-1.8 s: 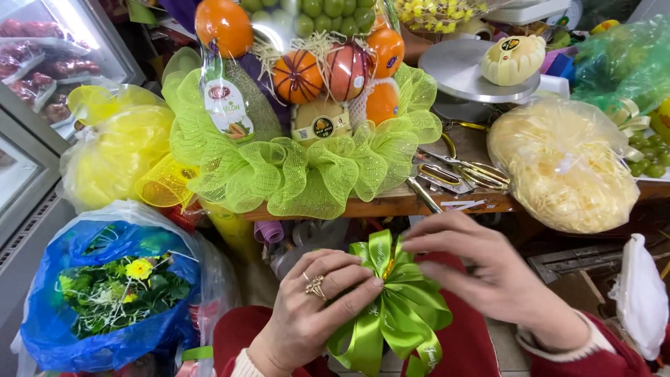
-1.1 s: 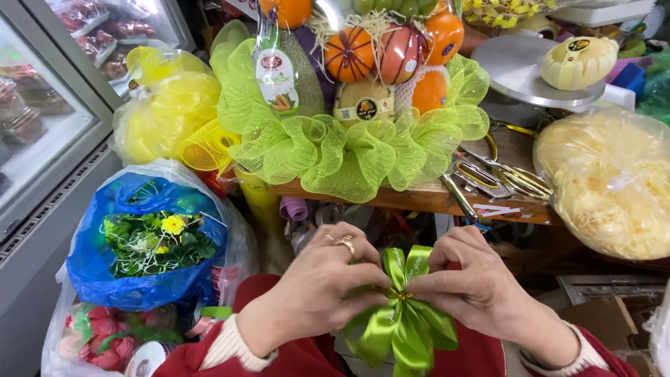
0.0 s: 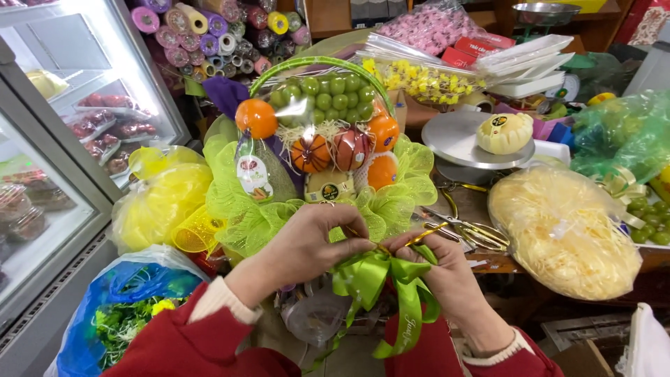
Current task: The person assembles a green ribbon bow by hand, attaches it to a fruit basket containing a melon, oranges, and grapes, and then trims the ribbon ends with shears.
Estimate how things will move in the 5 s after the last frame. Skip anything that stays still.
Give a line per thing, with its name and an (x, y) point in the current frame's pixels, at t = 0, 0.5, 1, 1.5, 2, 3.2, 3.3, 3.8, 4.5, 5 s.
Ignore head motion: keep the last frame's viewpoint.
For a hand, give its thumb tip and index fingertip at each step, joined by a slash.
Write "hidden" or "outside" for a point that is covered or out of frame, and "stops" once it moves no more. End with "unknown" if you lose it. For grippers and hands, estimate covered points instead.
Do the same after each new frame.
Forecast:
green satin ribbon bow: (385, 281) (403, 259) (380, 257) (386, 266) (378, 273) (407, 165) (417, 172) (385, 165) (358, 107) (355, 82)
left hand: (372, 248)/(363, 249) (358, 193)/(351, 195) (376, 226)/(372, 230) (374, 246)/(376, 244) (379, 247)/(377, 245) (344, 43)/(337, 63) (344, 44)/(339, 65) (345, 41)/(341, 59) (342, 51)/(330, 57) (359, 64)/(351, 64)
right hand: (398, 249)/(390, 247) (414, 235)/(404, 234) (390, 234)/(388, 226) (381, 242)/(397, 235) (382, 258)/(377, 245) (423, 140)/(406, 144) (433, 159)/(425, 153) (406, 145)/(393, 153) (377, 133)/(372, 143) (370, 87)/(374, 94)

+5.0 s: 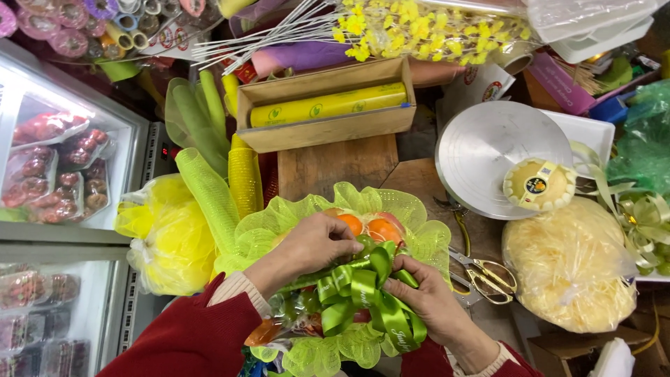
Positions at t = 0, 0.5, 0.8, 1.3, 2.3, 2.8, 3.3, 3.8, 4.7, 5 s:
green satin ribbon bow: (364, 293) (374, 282) (375, 283) (376, 279) (391, 270) (392, 270) (389, 272) (385, 267) (395, 270) (393, 273)
left hand: (364, 248)/(354, 256) (386, 232)/(378, 243) (382, 233)/(378, 242) (392, 229)/(380, 240) (388, 231)/(390, 231) (392, 222)/(392, 228) (370, 240)/(366, 241) (370, 230)/(362, 235) (390, 233)/(389, 234) (385, 230)/(383, 232)
right hand: (382, 284)/(387, 280) (388, 273)/(388, 272) (389, 276)/(388, 273) (395, 274)/(396, 270) (406, 257)/(394, 233) (392, 247)/(383, 242) (394, 246)/(387, 246) (391, 243)/(395, 246) (395, 252)/(392, 247) (388, 257)/(386, 253)

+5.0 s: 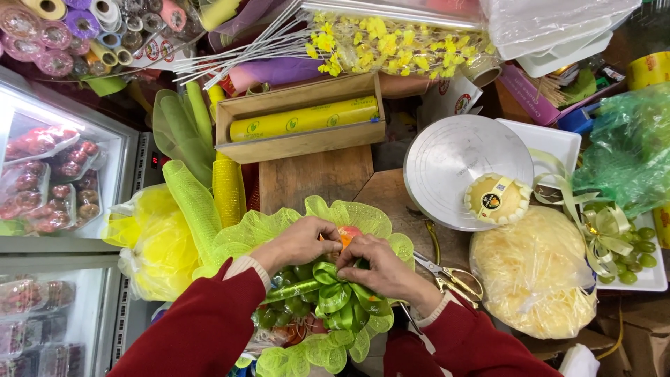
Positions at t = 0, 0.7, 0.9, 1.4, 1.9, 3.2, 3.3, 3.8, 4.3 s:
green satin ribbon bow: (345, 291) (346, 295) (344, 298) (358, 292) (348, 289) (359, 280) (359, 280) (358, 275) (343, 295)
left hand: (341, 249)/(341, 251) (344, 247)/(339, 253) (343, 247)/(339, 253) (352, 258)/(352, 255) (332, 251)/(335, 245) (371, 288)/(349, 253) (356, 297)/(342, 267) (342, 257)/(333, 244) (316, 300)/(312, 280)
right hand: (340, 276)/(339, 272) (354, 286)/(346, 282) (339, 282)/(337, 269) (349, 257)/(345, 240) (350, 269)/(348, 247) (374, 224)/(370, 219) (396, 246)/(388, 243) (390, 287)/(383, 276) (338, 256)/(333, 249)

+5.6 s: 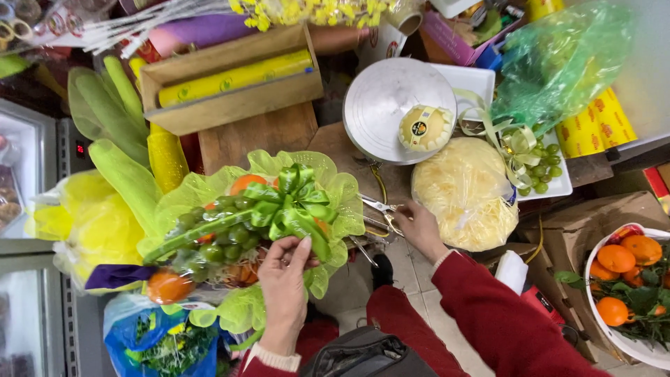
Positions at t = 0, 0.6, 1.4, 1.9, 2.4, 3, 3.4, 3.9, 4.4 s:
gold-handled shears: (389, 214) (392, 215) (356, 312) (352, 314) (365, 303) (364, 313) (371, 302) (420, 278) (392, 285)
left hand: (308, 239)/(305, 238) (315, 240)/(308, 237) (312, 233)/(303, 231) (312, 234)/(303, 232) (311, 233)/(304, 231) (316, 239)/(308, 237) (315, 237)/(308, 236) (319, 251)/(310, 243) (316, 265)/(300, 254)
right hand: (393, 215)/(392, 206) (402, 232)/(401, 216) (369, 341)/(351, 311) (360, 340)/(358, 330) (371, 324)/(378, 320) (368, 332)/(374, 331) (373, 316)/(385, 321) (432, 300)/(424, 267) (405, 303)/(386, 289)

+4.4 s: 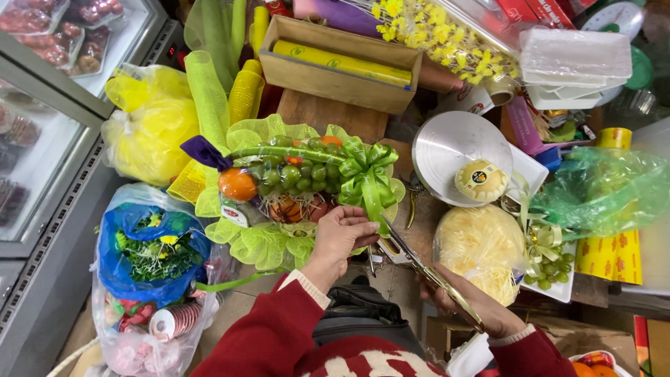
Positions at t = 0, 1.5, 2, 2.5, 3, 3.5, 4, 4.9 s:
gold-handled shears: (429, 274) (423, 268) (425, 269) (424, 271) (422, 266) (420, 263) (468, 237) (438, 287)
left hand: (377, 227)/(365, 213) (375, 226)/(364, 212) (374, 228)/(363, 215) (373, 230)/(362, 218) (376, 233)/(364, 216) (377, 233)/(365, 214) (372, 112)/(352, 93) (384, 214)/(379, 200)
right hand: (437, 292)/(415, 279) (432, 283)/(418, 285) (432, 282)/(422, 292) (430, 280)/(431, 300) (426, 277)/(417, 281) (425, 273)/(435, 291) (494, 250)/(442, 259) (440, 304)/(423, 302)

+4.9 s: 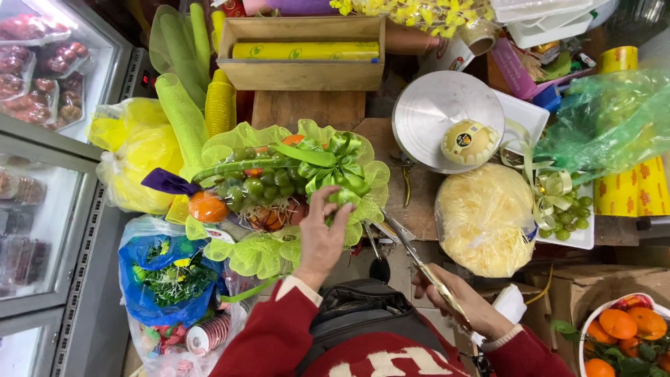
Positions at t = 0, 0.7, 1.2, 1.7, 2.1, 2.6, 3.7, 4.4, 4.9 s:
gold-handled shears: (423, 268) (386, 232) (385, 231) (383, 228) (384, 229) (383, 230) (356, 241) (369, 239) (434, 264)
left hand: (350, 207)/(342, 193) (318, 147)/(348, 153) (322, 146)/(347, 151) (321, 144)/(345, 147) (324, 145)/(347, 148) (325, 149)/(346, 149) (308, 174)/(321, 150) (318, 180)/(318, 154) (337, 223)/(332, 218)
right hand: (425, 287)/(413, 286) (382, 249)/(380, 238) (381, 249)/(378, 237) (377, 243)/(384, 245) (377, 244)/(385, 252) (380, 248)/(385, 256) (368, 243)/(347, 269) (379, 241)/(356, 264) (447, 266)/(410, 289)

